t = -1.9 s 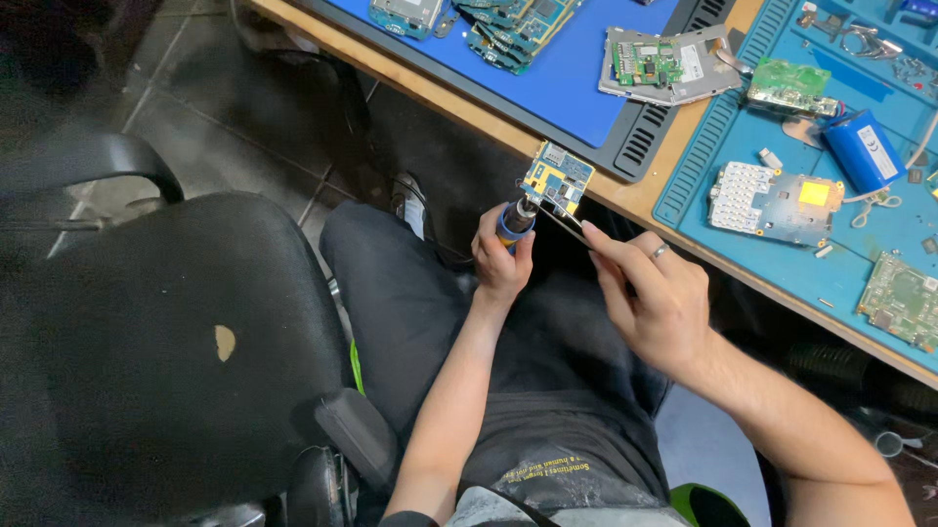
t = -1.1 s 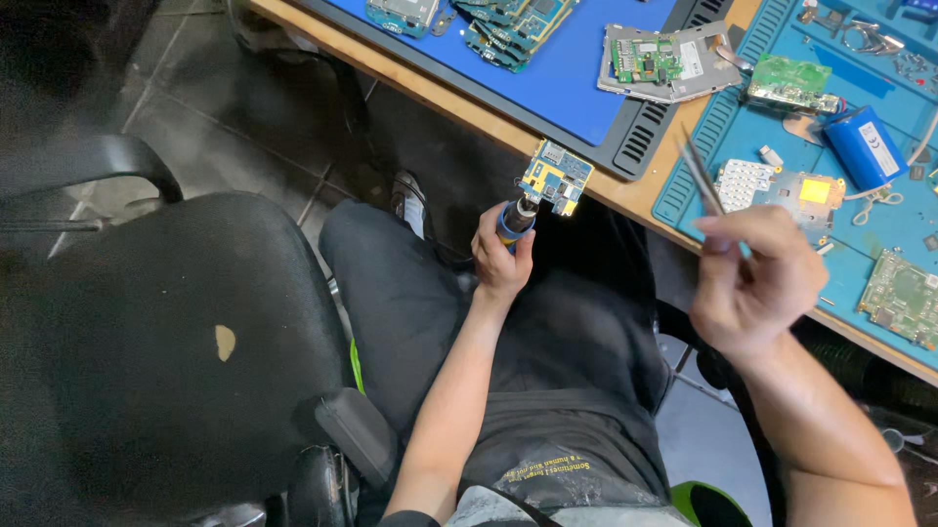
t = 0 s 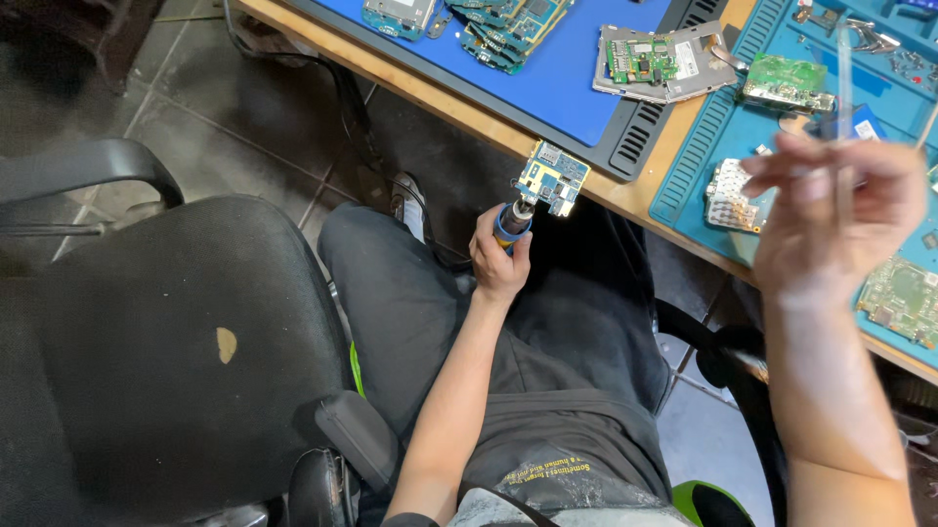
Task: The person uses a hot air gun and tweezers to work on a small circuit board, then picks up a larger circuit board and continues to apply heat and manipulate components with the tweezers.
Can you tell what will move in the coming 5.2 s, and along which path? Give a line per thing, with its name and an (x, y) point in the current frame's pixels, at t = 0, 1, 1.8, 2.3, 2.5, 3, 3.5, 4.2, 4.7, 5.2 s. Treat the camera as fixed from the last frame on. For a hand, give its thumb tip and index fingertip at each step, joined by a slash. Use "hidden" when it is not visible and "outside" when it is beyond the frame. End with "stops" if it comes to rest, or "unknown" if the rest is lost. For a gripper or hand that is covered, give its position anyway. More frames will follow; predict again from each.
long metal tweezers: (844, 129) (734, 191) (733, 194) (733, 194) (733, 194) (732, 195) (731, 194) (600, 237) stops
right hand: (808, 173)/(834, 156) (744, 192)/(717, 171) (737, 192)/(708, 173) (736, 191)/(708, 174) (738, 191)/(707, 173) (737, 190)/(706, 172) (736, 189)/(703, 172) (612, 252)/(588, 245) (609, 243)/(589, 240) (610, 241)/(593, 239)

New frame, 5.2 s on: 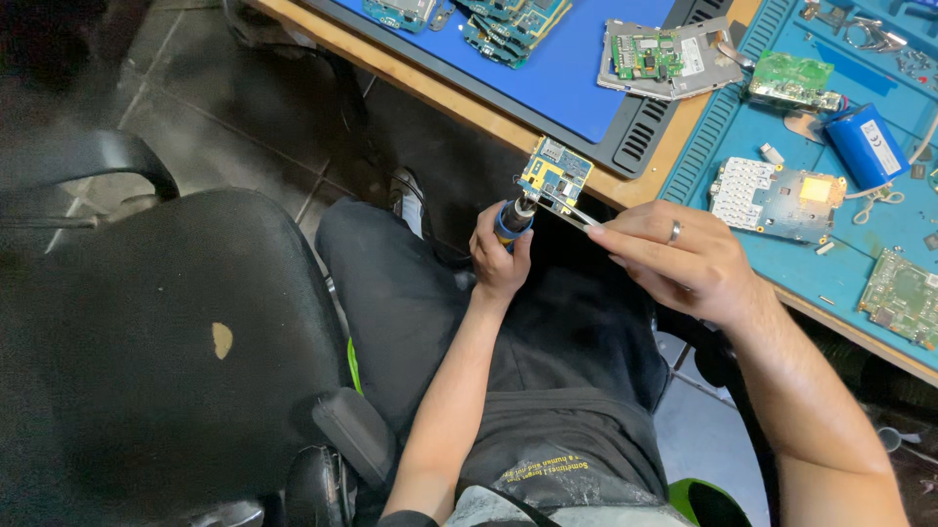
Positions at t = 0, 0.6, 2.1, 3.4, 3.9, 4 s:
long metal tweezers: (604, 234) (605, 235) (607, 235) (689, 171) (683, 175) (679, 173)
right hand: (610, 242)/(594, 239) (611, 242)/(594, 239) (611, 244)/(595, 236) (683, 210)/(662, 192) (677, 211)/(658, 196) (677, 212)/(656, 197)

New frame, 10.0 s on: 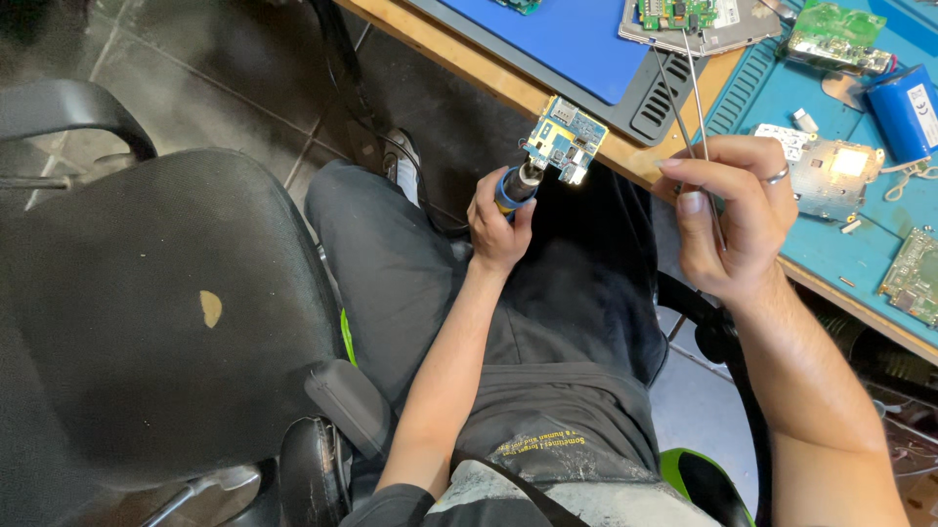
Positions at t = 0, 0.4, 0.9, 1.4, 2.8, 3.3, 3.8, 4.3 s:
long metal tweezers: (699, 148) (698, 148) (652, 184) (619, 217) (628, 215) (627, 214) (648, 208) (656, 181)
right hand: (694, 185)/(670, 168) (693, 185)/(671, 167) (660, 218)/(624, 204) (626, 233)/(593, 223) (641, 231)/(607, 229) (638, 231)/(604, 225) (647, 219)/(620, 223) (650, 195)/(630, 198)

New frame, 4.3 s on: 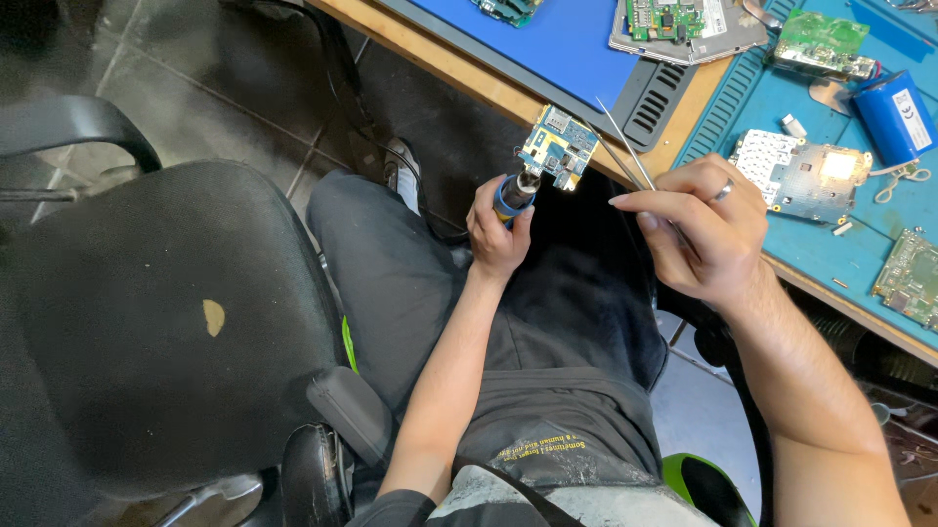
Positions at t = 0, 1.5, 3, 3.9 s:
long metal tweezers: (648, 187) (648, 189) (623, 217) (623, 217)
right hand: (642, 202)/(623, 205) (642, 203)/(620, 205) (616, 226)/(595, 233) (623, 226)/(601, 237)

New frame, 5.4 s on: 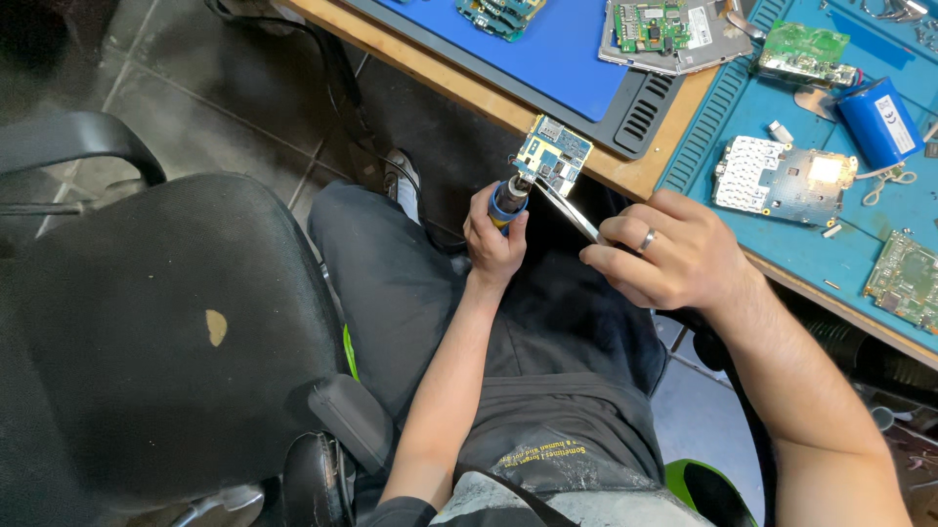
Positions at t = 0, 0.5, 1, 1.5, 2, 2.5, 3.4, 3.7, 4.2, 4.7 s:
long metal tweezers: (596, 237) (589, 241) (585, 243) (589, 239) (583, 243) (602, 243) (708, 149) stops
blue battery pack: (879, 123) (879, 123) (879, 123) (879, 123) (879, 123) (879, 123) (879, 123) (875, 119) (879, 96) outside
green circuit board module with wires: (805, 56) (805, 56) (805, 56) (805, 56) (805, 56) (805, 56) (805, 56) (798, 57) (797, 47) (866, 26)
right hand: (600, 253)/(596, 256) (590, 261)/(573, 249) (585, 251)/(561, 248) (586, 254)/(569, 245) (582, 258)/(563, 248) (600, 266)/(579, 248) (711, 157)/(745, 112) (837, 124)/(893, 86) (855, 118)/(921, 65) (922, 72)/outside

